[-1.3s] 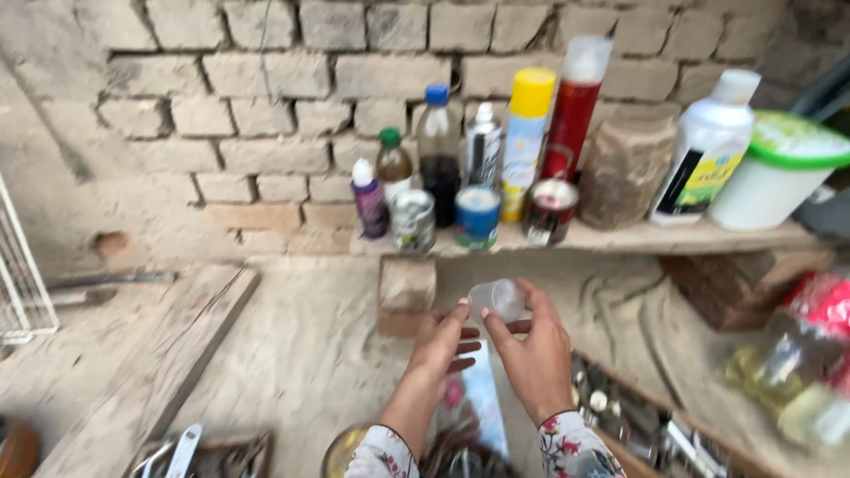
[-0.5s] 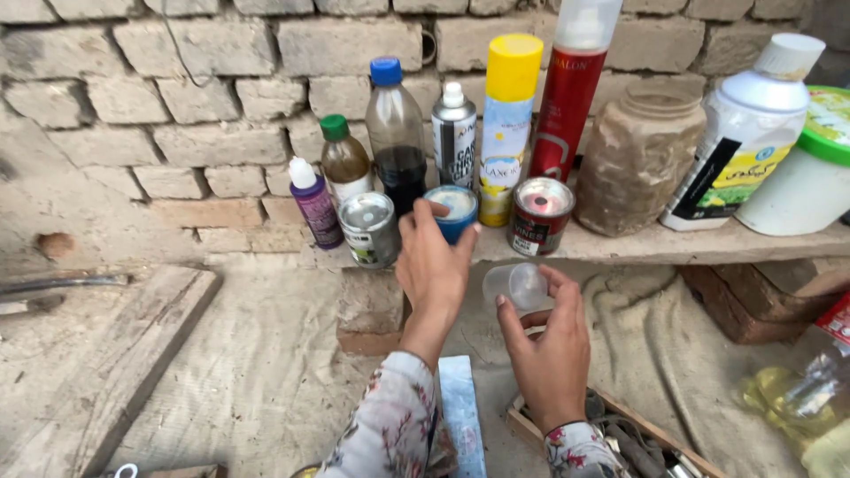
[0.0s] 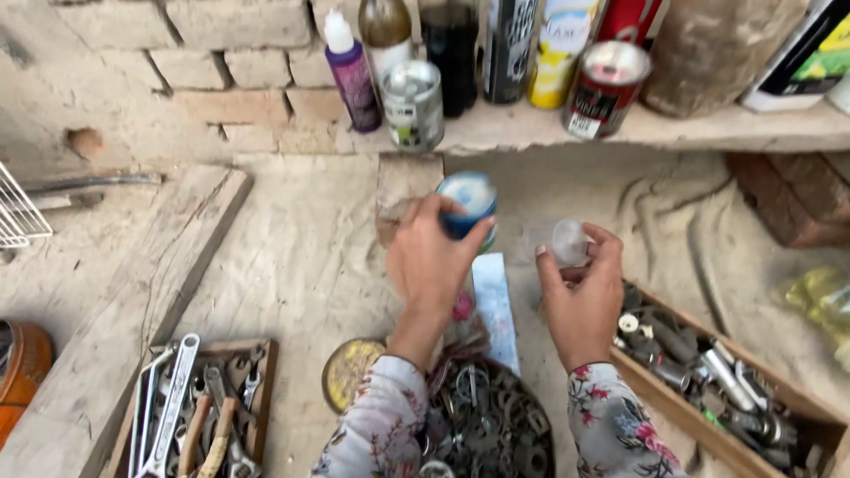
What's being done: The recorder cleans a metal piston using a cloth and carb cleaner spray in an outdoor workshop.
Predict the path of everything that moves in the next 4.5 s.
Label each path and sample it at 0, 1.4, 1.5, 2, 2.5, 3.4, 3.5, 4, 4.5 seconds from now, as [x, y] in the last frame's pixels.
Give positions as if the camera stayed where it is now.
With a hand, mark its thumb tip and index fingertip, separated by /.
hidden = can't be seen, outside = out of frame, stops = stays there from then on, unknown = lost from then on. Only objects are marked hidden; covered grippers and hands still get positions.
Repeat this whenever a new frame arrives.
translucent plastic spray cap: [562, 244] [515, 275] [519, 264] [543, 150] [520, 134] [529, 153] [528, 151] [550, 170] [555, 271]
small blue tin: [467, 208] [366, 285] [380, 289] stops
carb and throttle cleaner spray can: [510, 46] [510, 46] [510, 46] [510, 46] [508, 18] [509, 41] [501, 45] [471, 133] [481, 235]
left hand: [487, 220]/[451, 212] [415, 280]/[391, 269] [442, 239]/[423, 241] [497, 124]/[487, 102] [498, 119]/[481, 92] [499, 133]/[483, 107] [501, 128]/[478, 102] [523, 131]/[505, 121] [499, 283]/[451, 239]
right hand: [542, 250]/[586, 227] [503, 283]/[540, 261] [509, 271]/[548, 248] [580, 114]/[552, 101] [540, 89]/[528, 80] [538, 112]/[526, 101] [539, 109]/[530, 100] [559, 132]/[531, 115] [589, 261]/[552, 264]

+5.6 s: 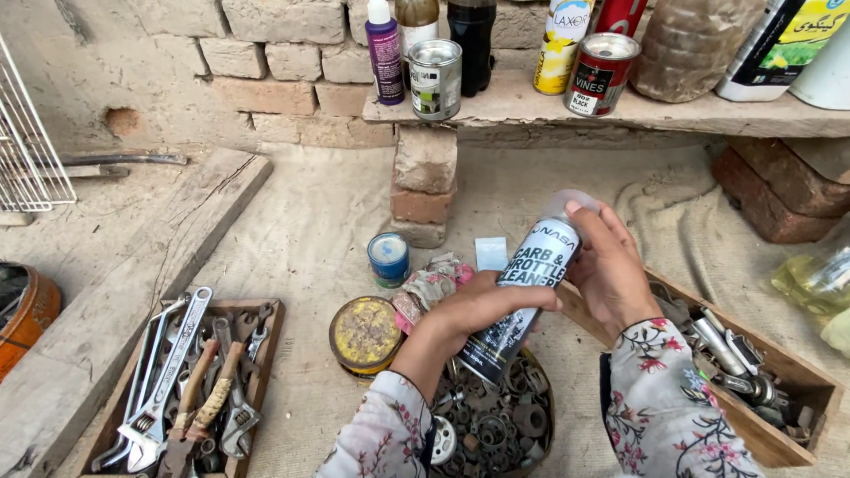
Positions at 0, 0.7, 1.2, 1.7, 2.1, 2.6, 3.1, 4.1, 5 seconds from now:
translucent plastic spray cap: [572, 208] [555, 217] [577, 191] [579, 194] [586, 193] [587, 204] [587, 199] [583, 229] [595, 209]
carb and throttle cleaner spray can: [523, 292] [524, 265] [527, 270] [538, 282] [541, 281] [537, 291] [547, 291] [549, 305] [552, 304]
left hand: [553, 304]/[543, 306] [543, 300]/[499, 284] [557, 282]/[537, 275] [573, 291]/[555, 294] [576, 288]/[557, 296] [571, 297]/[559, 307] [585, 292]/[577, 305] [587, 314]/[565, 319] [590, 307]/[584, 317]
right hand: [576, 207]/[568, 198] [533, 218]/[548, 204] [577, 187]/[572, 188] [594, 181]/[585, 180] [597, 182]/[593, 182] [593, 196]/[586, 185] [580, 188]/[579, 181] [584, 201]/[567, 200] [592, 182]/[580, 179]

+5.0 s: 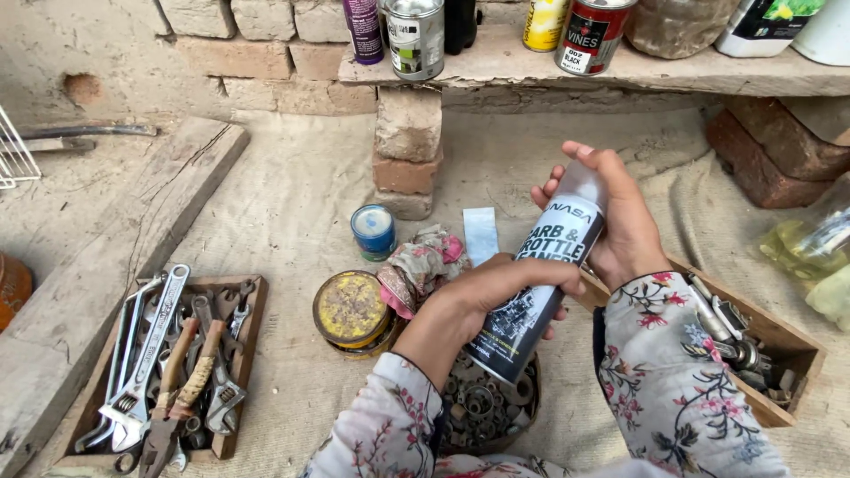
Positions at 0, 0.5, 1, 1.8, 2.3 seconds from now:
translucent plastic spray cap: [583, 182] [546, 166] [535, 175] [534, 180] [522, 164]
left hand: [576, 285]/[571, 295] [549, 215]/[569, 252] [507, 203]/[509, 183] [503, 212]/[515, 188] [540, 209]/[479, 169]
right hand: [580, 153]/[568, 150] [550, 181]/[558, 145] [514, 193]/[537, 156] [526, 197]/[540, 162] [555, 184]/[533, 172]

